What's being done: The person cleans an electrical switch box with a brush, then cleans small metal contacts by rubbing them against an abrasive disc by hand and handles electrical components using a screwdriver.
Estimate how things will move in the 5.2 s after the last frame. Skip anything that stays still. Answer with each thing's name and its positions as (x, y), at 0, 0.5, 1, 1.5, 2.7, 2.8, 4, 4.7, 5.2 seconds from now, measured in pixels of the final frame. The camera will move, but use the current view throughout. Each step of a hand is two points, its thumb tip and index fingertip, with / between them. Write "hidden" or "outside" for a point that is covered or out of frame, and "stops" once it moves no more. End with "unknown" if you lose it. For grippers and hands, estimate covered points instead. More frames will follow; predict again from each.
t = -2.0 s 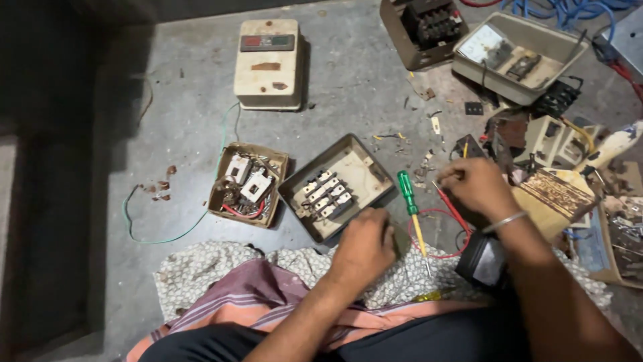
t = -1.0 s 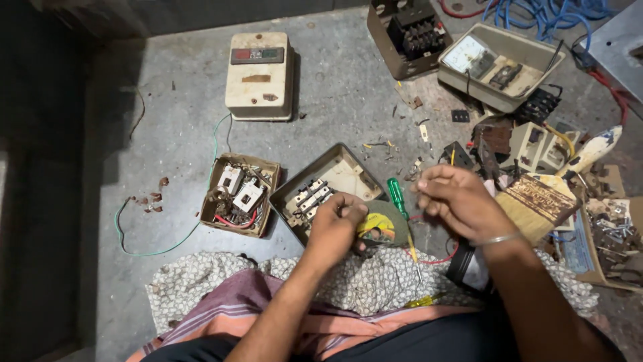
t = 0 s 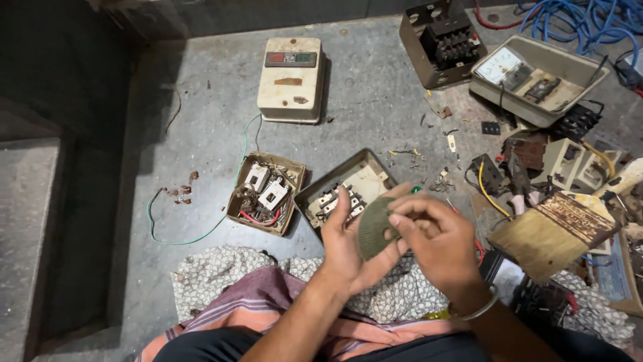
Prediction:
green abrasive disc with yellow label: (377, 229) (376, 229) (374, 227) (378, 216) (380, 237) (378, 238) (373, 233) (376, 218) (377, 214)
small flat metal contact: (403, 204) (371, 217) hidden hidden hidden hidden hidden hidden hidden
left hand: (336, 188)/(408, 189) (345, 189)/(402, 181) (337, 199)/(392, 187) (343, 199)/(392, 181) (350, 197)/(400, 180) (348, 196)/(399, 179) (345, 193)/(397, 180) (348, 188)/(400, 176) (351, 186)/(399, 175)
right hand: (397, 220)/(395, 209) (388, 221)/(387, 207) (372, 230)/(375, 216) (377, 240)/(374, 228) (383, 224)/(383, 222) (385, 218)/(385, 215) (384, 220)/(384, 220) (371, 233)/(375, 228) (375, 226)/(379, 225)

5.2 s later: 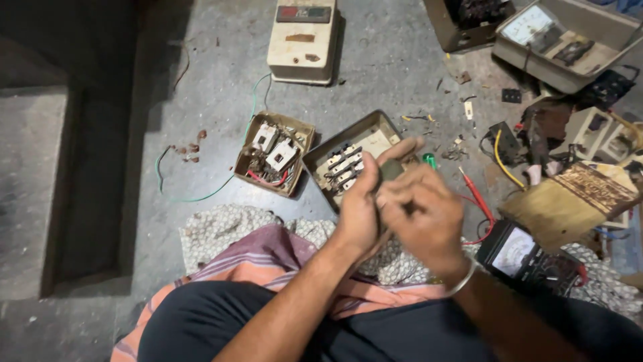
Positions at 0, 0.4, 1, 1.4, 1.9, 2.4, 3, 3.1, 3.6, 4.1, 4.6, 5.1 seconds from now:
green abrasive disc with yellow label: (389, 181) (384, 195) (386, 195) (387, 191) (388, 194) (392, 198) (388, 204) (388, 202) (389, 202) (390, 201) (396, 196) (396, 188)
small flat metal contact: hidden hidden hidden (420, 172) (413, 164) (416, 166) (388, 186) (386, 185) (383, 187) hidden hidden hidden
left hand: (362, 150)/(415, 141) (360, 149)/(414, 138) (360, 147)/(427, 143) (350, 143)/(418, 142) (360, 147)/(413, 133) (361, 147)/(415, 138) (351, 139)/(416, 154) (351, 141)/(416, 155) (339, 145)/(415, 152) (328, 149)/(411, 146) (324, 148)/(416, 144) (322, 144)/(425, 142)
right hand: (386, 193)/(390, 192) (389, 184)/(393, 184) (389, 198)/(394, 193) (484, 155)/(473, 158) (427, 174)/(431, 165) (426, 178)/(428, 154) (408, 191)/(400, 180) (409, 190)/(398, 178) (382, 200)/(384, 191) (386, 200)/(386, 197) (391, 199)/(391, 194) (394, 203)/(392, 199)

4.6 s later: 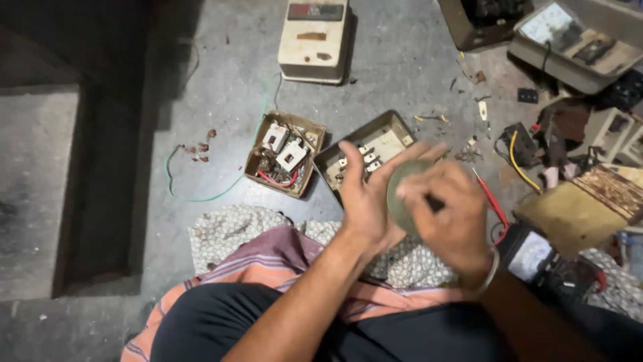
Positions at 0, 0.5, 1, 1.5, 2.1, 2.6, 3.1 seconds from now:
green abrasive disc with yellow label: (406, 194) (407, 186) (400, 193) (393, 202) (397, 209) (390, 204) (395, 209)
right hand: (401, 197)/(402, 192) (404, 201)/(403, 197) (404, 202)/(405, 200) (394, 207)/(397, 208) (411, 189)/(412, 194) (407, 203)/(402, 208) (394, 213)/(396, 208)

